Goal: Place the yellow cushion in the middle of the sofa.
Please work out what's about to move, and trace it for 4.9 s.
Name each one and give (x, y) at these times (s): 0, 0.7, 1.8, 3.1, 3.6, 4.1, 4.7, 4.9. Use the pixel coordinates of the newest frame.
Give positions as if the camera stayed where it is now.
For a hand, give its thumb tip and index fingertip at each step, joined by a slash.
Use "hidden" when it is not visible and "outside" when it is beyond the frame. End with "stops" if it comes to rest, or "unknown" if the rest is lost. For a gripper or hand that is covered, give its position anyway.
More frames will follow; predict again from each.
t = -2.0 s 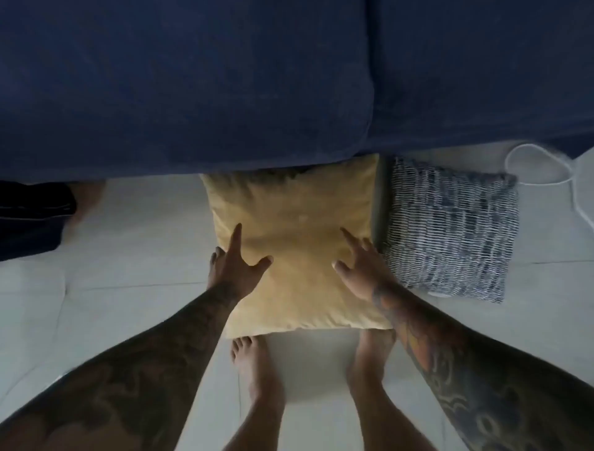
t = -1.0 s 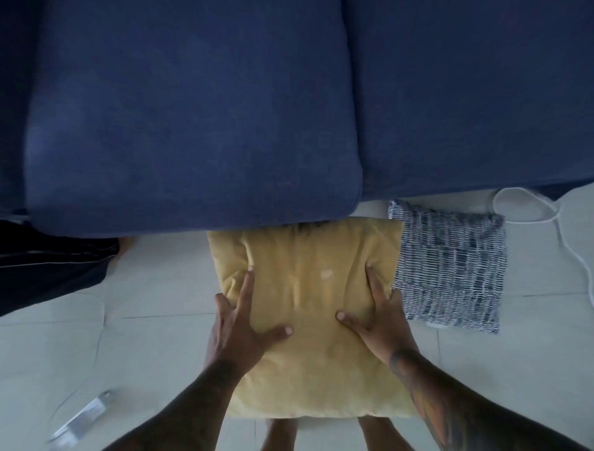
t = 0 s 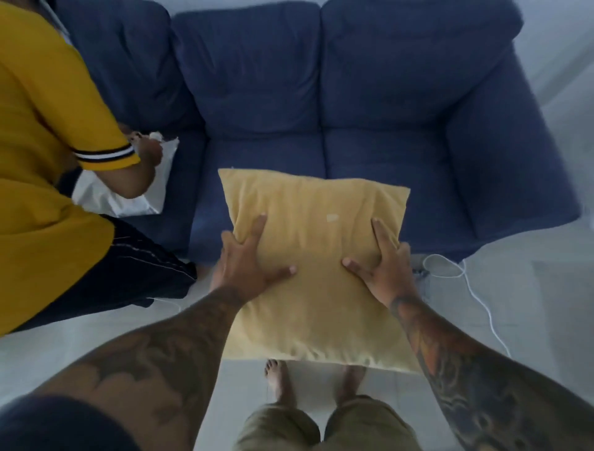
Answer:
yellow cushion: (317, 270) (346, 237) (245, 150) (259, 141) (260, 166) (262, 177) stops
left hand: (298, 269)/(261, 213) (327, 242)/(248, 162) (201, 122)/(153, 74) (230, 103)/(201, 85) (237, 135)/(216, 120) (244, 158)/(226, 144) (248, 135)/(230, 120) (249, 128)/(228, 110)
right hand: (342, 259)/(378, 219) (386, 216)/(429, 145) (264, 118)/(308, 71) (270, 102)/(296, 84) (268, 137)/(291, 123) (266, 154)/(285, 142) (276, 140)/(288, 126) (281, 134)/(293, 119)

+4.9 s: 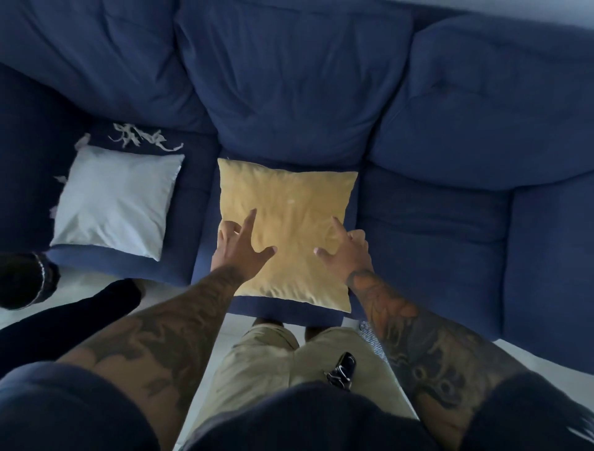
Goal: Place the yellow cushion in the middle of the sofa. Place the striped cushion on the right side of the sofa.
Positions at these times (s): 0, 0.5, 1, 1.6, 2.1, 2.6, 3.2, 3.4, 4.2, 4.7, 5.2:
black and white striped cushion: (371, 339) (371, 339) (371, 339) (371, 339) (371, 339) (371, 339) (371, 339) (371, 339) (389, 344) (390, 355) (414, 389)
left hand: (276, 245)/(251, 206) (291, 298)/(265, 252) (288, 403)/(266, 348) outside outside outside outside/(441, 431) (425, 428)/(416, 388) (393, 352)/(380, 325) (395, 366)/(384, 332) (420, 410)/(407, 364)
right hand: (317, 247)/(334, 217) (333, 290)/(353, 255) (331, 379)/(358, 341) outside outside outside outside (484, 436)/(491, 414) (405, 355)/(418, 341) (401, 368)/(416, 345) (437, 417)/(451, 379)

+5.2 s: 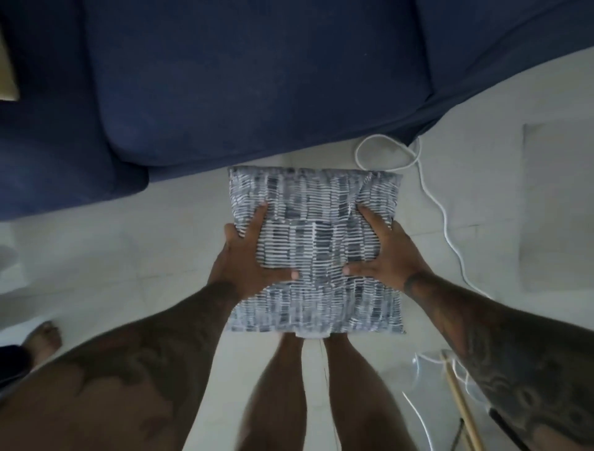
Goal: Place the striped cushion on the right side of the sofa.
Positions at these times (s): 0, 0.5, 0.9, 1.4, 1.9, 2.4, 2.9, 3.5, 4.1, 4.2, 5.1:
black and white striped cushion: (314, 251) (314, 263) (286, 269) (289, 254) (415, 66) outside outside outside outside outside (252, 43)
left hand: (301, 274)/(265, 205) outside/(138, 223) unknown
right hand: (338, 275)/(357, 205) (414, 440)/(491, 197) unknown

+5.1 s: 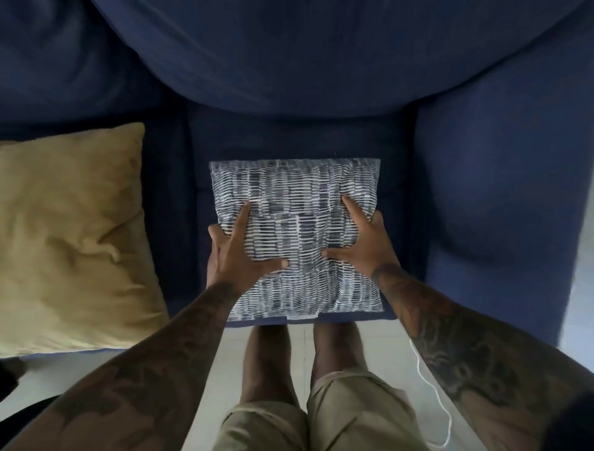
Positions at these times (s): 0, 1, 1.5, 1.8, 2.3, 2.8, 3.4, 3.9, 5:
black and white striped cushion: (298, 240) (295, 234) (302, 223) (308, 159) (313, 110) (313, 106) (312, 106) (310, 108) (306, 108)
left hand: (290, 264)/(251, 203) (272, 197)/(232, 171) (285, 205)/(234, 158) (279, 187)/(200, 126) (264, 130)/(205, 72) (289, 135)/(254, 72) (282, 184)/(266, 142) (275, 171)/(268, 118) (279, 217)/(278, 175)
right hand: (320, 256)/(344, 196) (331, 190)/(362, 176) (334, 187)/(370, 158) (354, 168)/(420, 126) (364, 131)/(418, 95) (353, 133)/(389, 80) (342, 173)/(365, 127) (339, 162)/(357, 118) (323, 219)/(337, 180)

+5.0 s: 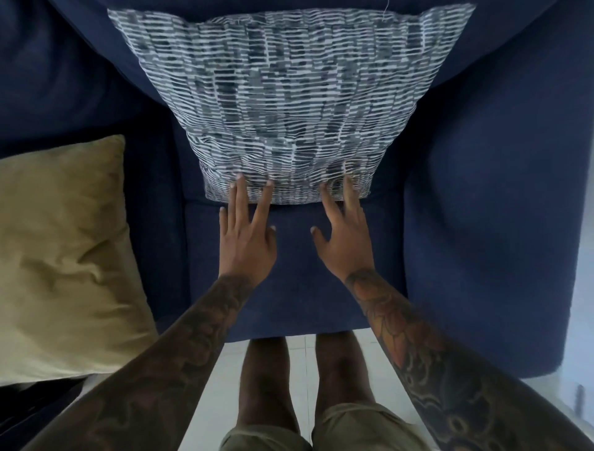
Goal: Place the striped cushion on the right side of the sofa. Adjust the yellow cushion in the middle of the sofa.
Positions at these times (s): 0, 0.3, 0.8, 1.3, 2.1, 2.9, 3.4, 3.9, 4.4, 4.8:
black and white striped cushion: (290, 112) (289, 109) (290, 111) (294, 109) (300, 128) stops
left hand: (267, 226)/(264, 182) (268, 232)/(266, 191) (274, 214)/(262, 181) (277, 157)/(243, 95) (251, 279)/(221, 183) outside/(186, 384) outside outside outside outside
right hand: (315, 226)/(326, 184) (312, 232)/(317, 193) (327, 203)/(333, 176) (313, 155)/(351, 98) (320, 281)/(347, 206) outside/(477, 332) outside outside outside outside

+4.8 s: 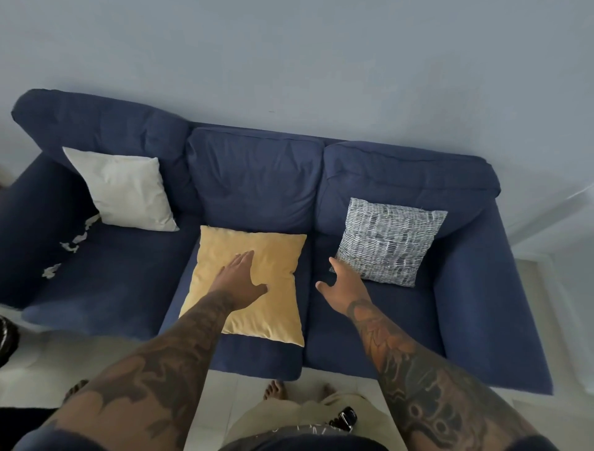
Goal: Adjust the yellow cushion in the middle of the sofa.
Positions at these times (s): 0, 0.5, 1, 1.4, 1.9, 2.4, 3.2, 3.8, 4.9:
yellow cushion: (246, 282) (246, 282) (246, 282) (246, 282) (246, 282) (246, 282) (248, 285) (251, 240) (257, 198)
left hand: (269, 282)/(251, 248) (283, 276)/(262, 244) (288, 265)/(267, 233) (250, 249)/(234, 218) (212, 243)/(203, 222) (225, 247)/(215, 234) (235, 236)/(217, 228) (232, 217)/(209, 200) (242, 181)/(213, 173)
right hand: (317, 282)/(333, 258) (328, 281)/(341, 256) (331, 271)/(345, 249) (294, 255)/(310, 238) (250, 256)/(267, 244) (259, 262)/(275, 252) (267, 241)/(285, 240) (267, 219)/(294, 213) (268, 184)/(293, 180)

